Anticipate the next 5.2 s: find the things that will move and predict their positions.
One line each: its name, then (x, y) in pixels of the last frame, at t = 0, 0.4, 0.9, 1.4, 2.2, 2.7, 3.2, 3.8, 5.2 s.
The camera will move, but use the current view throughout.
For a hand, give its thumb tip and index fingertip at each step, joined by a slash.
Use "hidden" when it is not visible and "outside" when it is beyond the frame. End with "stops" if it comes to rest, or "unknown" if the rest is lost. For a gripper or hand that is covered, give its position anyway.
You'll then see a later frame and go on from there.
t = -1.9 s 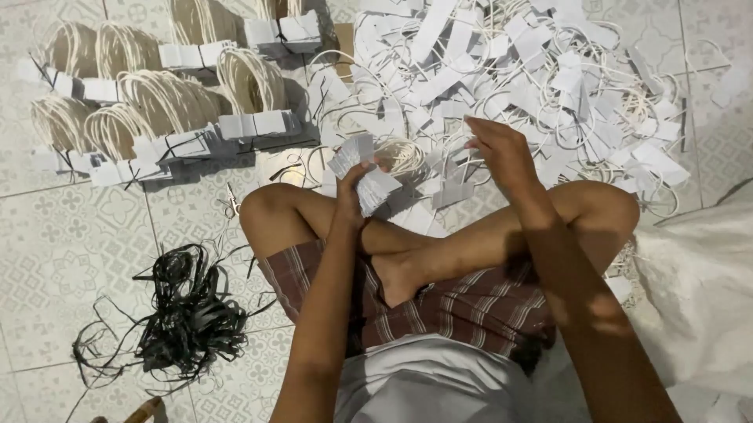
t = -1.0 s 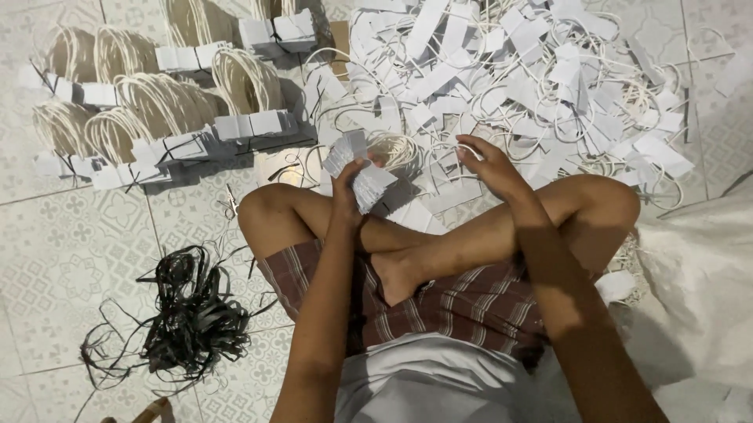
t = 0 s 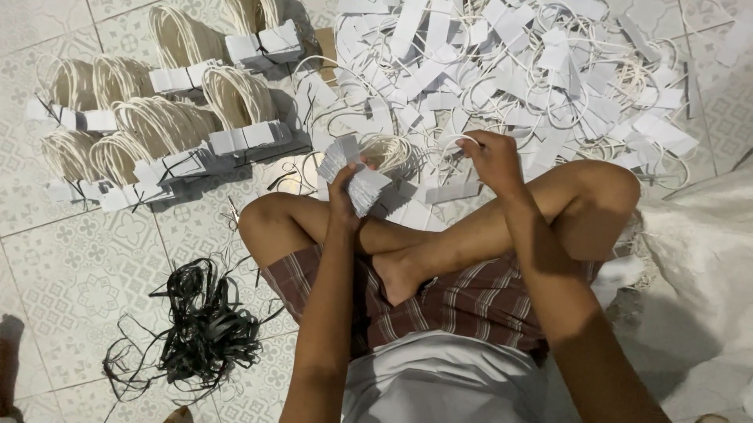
thick bundle of white paper bag handles: (366, 170) (358, 169) (362, 170) (365, 173) (367, 172) (364, 173) (381, 180) stops
small bunch of white paper bag handles: (452, 176) (441, 179) (439, 180) (438, 183) (431, 192) (456, 191) (384, 174) (395, 173) (391, 177)
left hand: (354, 165)/(364, 159) (343, 165)/(356, 156) (350, 165)/(359, 160) (357, 166)/(356, 155) (358, 169)/(359, 158) (355, 169)/(360, 160) (367, 166)/(372, 166) stops
right hand: (461, 141)/(458, 141) (452, 159)/(451, 160) (456, 155)/(452, 138) (466, 160)/(445, 136) (446, 168)/(445, 159) (475, 148)/(466, 146) (394, 129)/(393, 133) (391, 133)/(409, 107) (387, 125)/(380, 115)

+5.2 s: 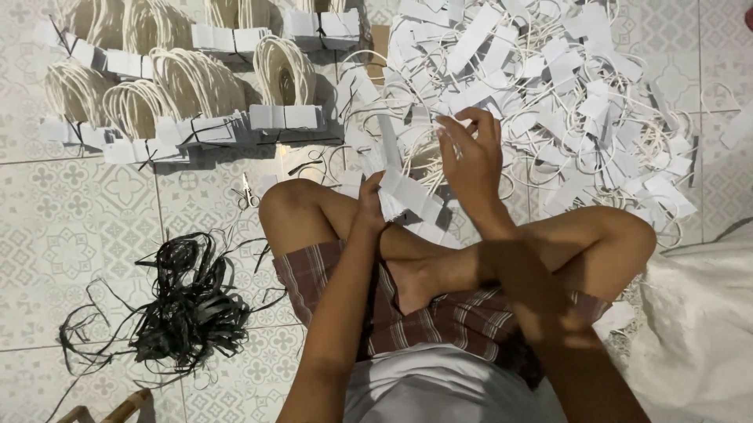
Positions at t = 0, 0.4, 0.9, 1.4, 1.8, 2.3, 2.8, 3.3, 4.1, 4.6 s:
thick bundle of white paper bag handles: (398, 186) (409, 180) (409, 179) (400, 178) (402, 183) (400, 178) (407, 186) (416, 209) (412, 209) (410, 199)
small bunch of white paper bag handles: (418, 182) (414, 189) (418, 192) (416, 144) (416, 149) (415, 174) hidden hidden hidden hidden
left hand: (386, 169)/(391, 169) (383, 170)/(392, 171) (384, 172)/(392, 172) (401, 179)/(402, 164) (407, 181)/(396, 161) (407, 171)/(393, 149) (403, 187)/(391, 169) (409, 210)/(422, 183) (404, 210)/(424, 190) (389, 199)/(406, 194)
right hand: (440, 130)/(438, 119) (403, 208)/(406, 174) (414, 212)/(408, 189) (406, 155)/(418, 133) (407, 169)/(419, 140) (400, 178)/(405, 163) (427, 197)/(413, 192) (422, 219)/(424, 182) (424, 222)/(426, 196) (442, 211)/(444, 175)

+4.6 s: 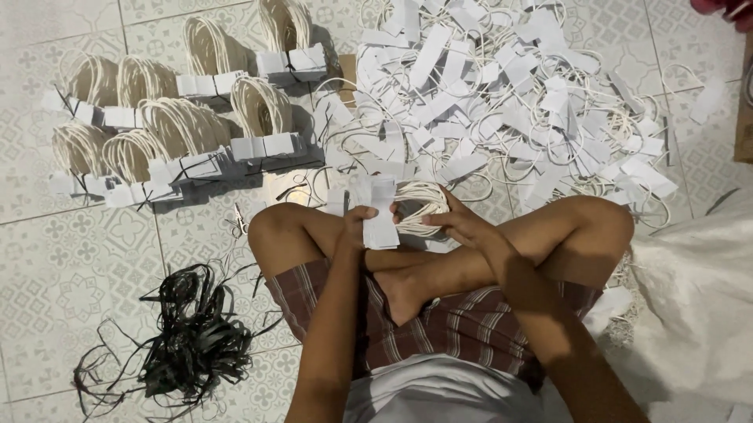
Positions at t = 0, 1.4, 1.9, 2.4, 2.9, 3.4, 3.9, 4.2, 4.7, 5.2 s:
thick bundle of white paper bag handles: (394, 213) (377, 196) (382, 198) (382, 197) (384, 198) (385, 195) (307, 166) (284, 170) stops
white paper bag handle with cord loop: hidden (452, 166) (460, 170) (463, 142) (462, 159) (503, 173) hidden hidden hidden hidden
left hand: (373, 215)/(389, 208) (362, 194)/(375, 187) (370, 194)/(382, 188) (374, 195)/(384, 185) (382, 194)/(390, 185) (377, 194)/(386, 183) (279, 180)/(302, 160) (256, 187)/(275, 166) stops
right hand: (426, 221)/(426, 188) (455, 189)/(460, 161) (475, 175)/(466, 159) (490, 171)/(489, 149) (493, 172)/(488, 162) (513, 173)/(515, 162) (510, 163)/(557, 140) (356, 209)/(356, 195) (389, 188)/(383, 170) (417, 167)/(411, 152)

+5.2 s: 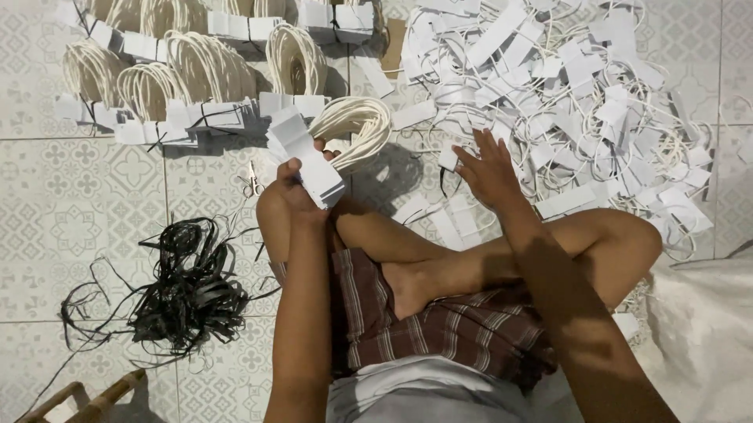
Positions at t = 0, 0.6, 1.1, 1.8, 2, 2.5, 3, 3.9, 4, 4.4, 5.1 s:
thick bundle of white paper bag handles: (322, 149) (327, 157) (334, 170) (374, 191) (408, 204) (402, 196) (396, 186) (395, 247) (392, 260) (381, 224) (378, 194)
left hand: (292, 163)/(315, 145) (295, 168)/(319, 147) (302, 176)/(329, 152) (341, 188)/(365, 173) (400, 208)/(404, 176) (420, 198)/(403, 151) (416, 188)/(402, 146) (416, 214)/(400, 161) (418, 208)/(384, 149) (366, 165)/(374, 151) (373, 183)/(355, 158)
right hand: (458, 168)/(454, 150) (448, 205)/(427, 199) (415, 222)/(418, 206) (567, 138)/(582, 139) (484, 169)/(512, 137) (404, 249)/(399, 159) (399, 237)/(393, 156) (395, 269)/(387, 190) (386, 276)/(398, 188) (375, 261)/(390, 210) (398, 217)/(403, 173)

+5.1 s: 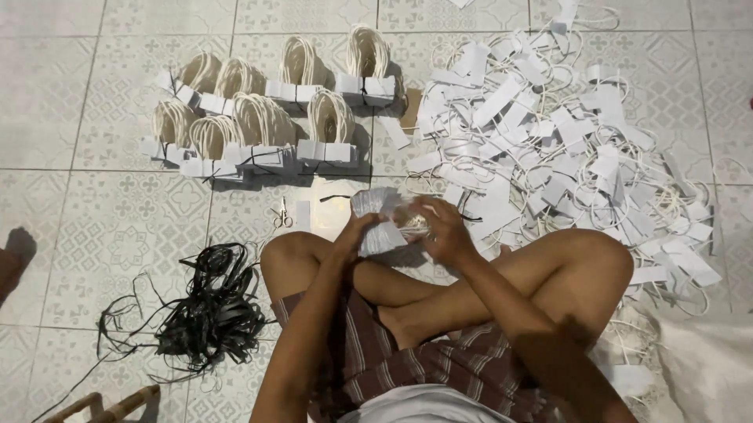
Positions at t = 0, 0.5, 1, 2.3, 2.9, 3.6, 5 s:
thick bundle of white paper bag handles: (388, 221) (406, 235) (403, 239) (392, 186) (388, 189) (382, 206) (382, 206)
few white paper bag handles: hidden hidden hidden hidden hidden (542, 180) (578, 186)
left hand: (385, 218)/(370, 199) (406, 235)/(404, 208) (404, 234)/(406, 200) (389, 190)/(370, 182) (389, 195)/(365, 183) (489, 255)/(488, 196) (501, 219)/(491, 196)
right hand: (404, 241)/(410, 206) (400, 243)/(389, 199) (401, 239)/(396, 213) (378, 191)/(397, 169) (375, 187)/(392, 166) (538, 182)/(539, 174) (607, 215)/(609, 191)

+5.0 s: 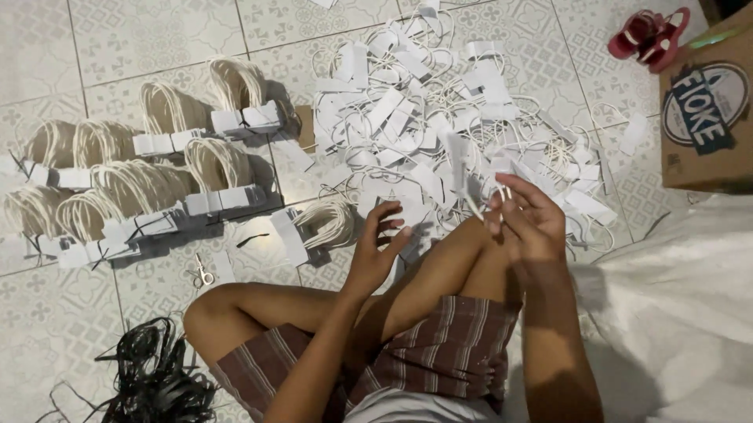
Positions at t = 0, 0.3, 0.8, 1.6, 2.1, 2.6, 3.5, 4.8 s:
few white paper bag handles: (473, 179) (399, 261) (335, 302) (321, 339) (334, 314) (339, 294) (350, 290) (313, 294)
left hand: (411, 229)/(398, 204) (354, 267)/(367, 209) (271, 310)/(312, 243) (253, 308)/(304, 321) (271, 292)/(327, 279) (292, 267)/(324, 283) (304, 264)/(335, 276) (303, 294)/(307, 278)
right hand: (505, 203)/(502, 176) (478, 246)/(460, 229) (395, 269)/(384, 260) (368, 306)/(363, 294) (380, 278)/(375, 272) (380, 255)/(376, 251) (424, 212)/(430, 214) (492, 220)/(480, 216)

